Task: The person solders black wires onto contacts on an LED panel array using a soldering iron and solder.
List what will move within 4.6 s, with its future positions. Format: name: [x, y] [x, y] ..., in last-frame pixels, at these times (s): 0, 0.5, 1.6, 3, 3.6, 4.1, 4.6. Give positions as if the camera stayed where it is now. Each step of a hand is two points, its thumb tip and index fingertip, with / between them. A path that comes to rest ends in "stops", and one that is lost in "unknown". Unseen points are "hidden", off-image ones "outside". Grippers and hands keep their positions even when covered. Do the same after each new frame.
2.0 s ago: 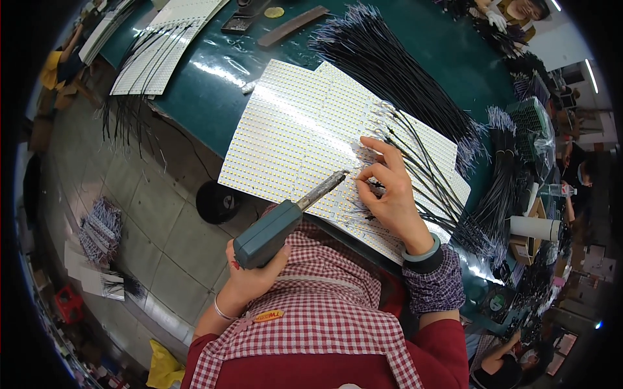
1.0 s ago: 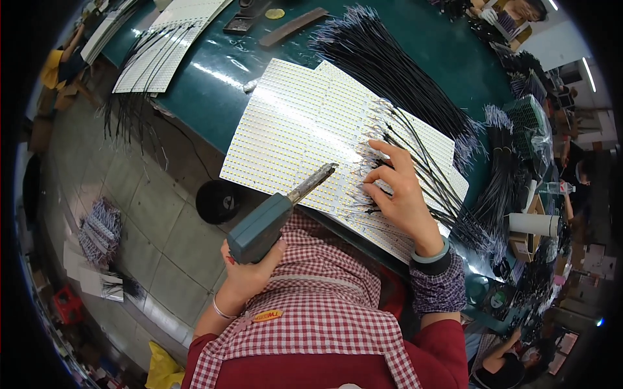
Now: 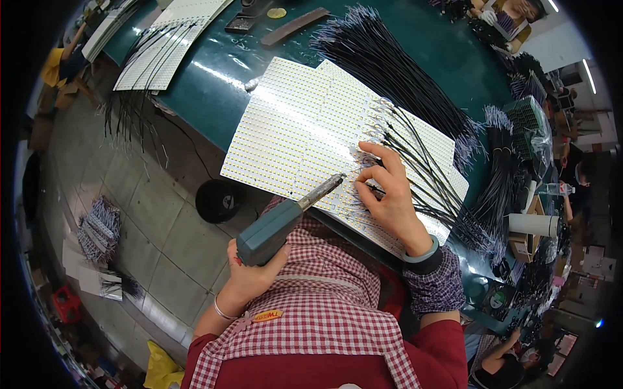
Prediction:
teal soldering gun: [277, 225] [278, 225] [270, 228] [274, 235] [278, 238] [269, 236] [266, 235]
left hand: [290, 249]/[284, 241] [289, 249]/[284, 241] [284, 252]/[279, 240] [284, 257]/[280, 247] [284, 260]/[281, 250] [280, 262]/[273, 241] [278, 260]/[272, 239]

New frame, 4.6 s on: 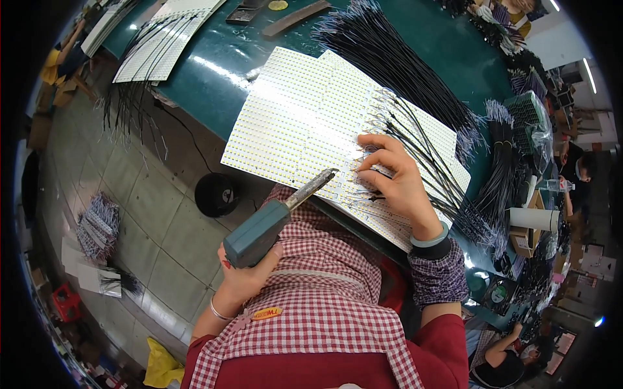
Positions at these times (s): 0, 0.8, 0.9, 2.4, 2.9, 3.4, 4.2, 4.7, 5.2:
teal soldering gun: [267, 226] [264, 226] [264, 226] [276, 238] [268, 239] [265, 238] [268, 243] [269, 247] [272, 249]
left hand: [279, 252]/[272, 230] [277, 248]/[271, 236] [277, 248]/[271, 236] [283, 261]/[279, 250] [278, 262]/[274, 251] [277, 259]/[272, 247] [277, 265]/[273, 255] stops
right hand: [363, 182]/[367, 175] [369, 199]/[372, 194] [369, 199]/[372, 194] [363, 194]/[366, 188] [364, 193]/[366, 187] [362, 201]/[364, 195] [354, 204]/[358, 200] stops

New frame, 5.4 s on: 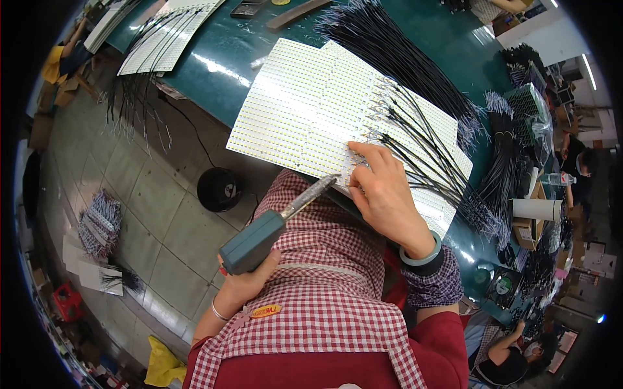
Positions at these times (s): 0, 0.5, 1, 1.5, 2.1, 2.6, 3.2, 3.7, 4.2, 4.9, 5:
teal soldering gun: [262, 233] [198, 137] [176, 140] [112, 186] [124, 249] [182, 142] [215, 129] [261, 181] [270, 234] [281, 241] [281, 241]
white LED panel with attached black wires: [340, 131] [340, 131] [349, 123] [273, 115] [176, 17] stops
black wire with pale leads: hidden hidden hidden hidden hidden hidden [418, 57] [446, 157] [433, 188] stops
left hand: [276, 255]/[270, 243] [222, 142]/[212, 134] [217, 144]/[192, 134] [137, 172]/[122, 175] [138, 235]/[128, 237] [207, 152]/[190, 135] [246, 149]/[229, 127] [278, 210]/[271, 185] [283, 258]/[278, 238] [289, 259]/[286, 245] [288, 259]/[286, 245]
right hand: [357, 187]/[360, 183] [355, 187]/[356, 177] [419, 111]/[420, 91] [406, 101]/[407, 93] [224, 18]/[220, 24] [382, 28]/[386, 27] [391, 33]/[394, 36] [384, 176]/[388, 174] [365, 201]/[372, 201] stops

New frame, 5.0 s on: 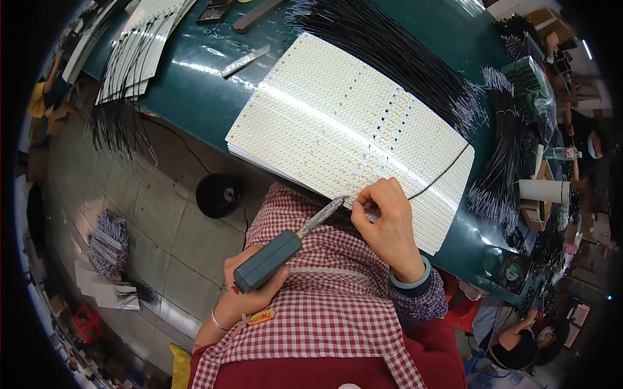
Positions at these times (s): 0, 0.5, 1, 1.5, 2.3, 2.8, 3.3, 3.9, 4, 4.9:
teal soldering gun: [275, 253] [269, 252] [266, 250] [266, 250] [273, 254] [259, 255] [242, 209] [231, 191] [231, 190] [257, 233]
black wire with pale leads: [428, 186] [427, 186] [427, 185] [427, 186] [425, 186] [428, 185] [436, 172] [428, 175] stops
left hand: [285, 270]/[280, 257] [281, 271]/[276, 255] [280, 271]/[273, 255] [280, 271]/[273, 255] [283, 270]/[279, 256] [279, 274]/[272, 257] [267, 237]/[255, 210] [255, 213]/[242, 189] [255, 212]/[242, 188] [277, 257]/[268, 234]
right hand: [359, 204]/[366, 204] [358, 203]/[365, 204] [357, 212]/[361, 208] [360, 205]/[365, 203] [358, 203]/[364, 204] [358, 203]/[365, 203] [371, 200]/[375, 196] [331, 25]/[336, 23] [330, 23]/[335, 22] [365, 192]/[371, 188]

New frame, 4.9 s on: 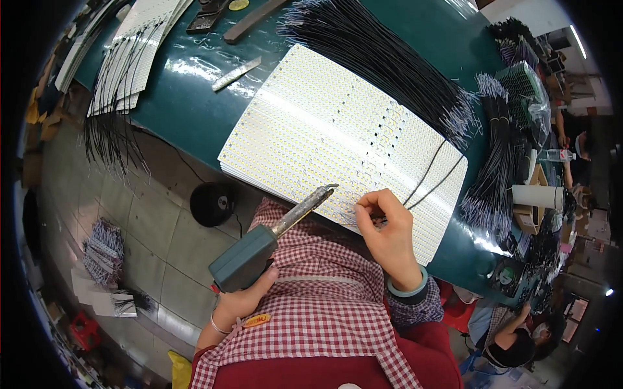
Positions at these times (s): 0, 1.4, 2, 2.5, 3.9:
teal soldering gun: [253, 250] [266, 259] [264, 259] [267, 258] [247, 234]
left hand: [273, 272]/[263, 251] [280, 277]/[274, 261] [277, 276]/[271, 263] [278, 275]/[273, 261] [268, 257]/[260, 235]

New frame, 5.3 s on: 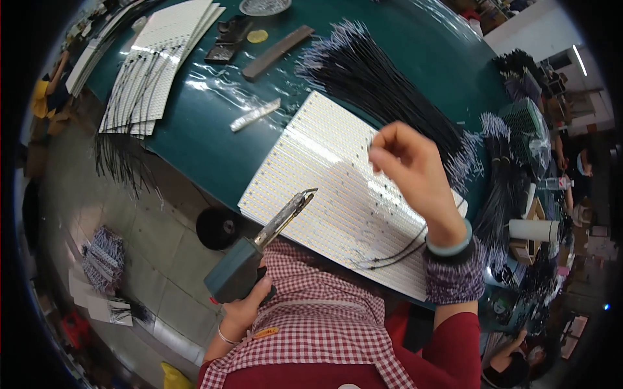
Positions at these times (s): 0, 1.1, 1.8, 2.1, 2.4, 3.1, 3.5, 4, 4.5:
teal soldering gun: [243, 263] [288, 287] [282, 285] [283, 286] [289, 286] [270, 281] [248, 261] [209, 242] [208, 236]
black wire with pale leads: [401, 160] [424, 226] [423, 226] [422, 227] [422, 227] [426, 225] [392, 244] stops
left hand: [266, 280]/[252, 258] [297, 302]/[293, 290] [293, 304]/[289, 291] [293, 304]/[289, 290] [296, 300]/[293, 290] [287, 297]/[282, 282] [268, 280]/[259, 259] [256, 245]/[244, 224] [267, 243]/[255, 216]
right hand: [372, 152]/[373, 150] [370, 242]/[376, 242] [370, 242]/[376, 241] [369, 243]/[374, 243] [369, 242]/[374, 242] [371, 243]/[376, 241] [382, 213]/[388, 206] [311, 86]/[310, 85] [336, 70]/[335, 66]

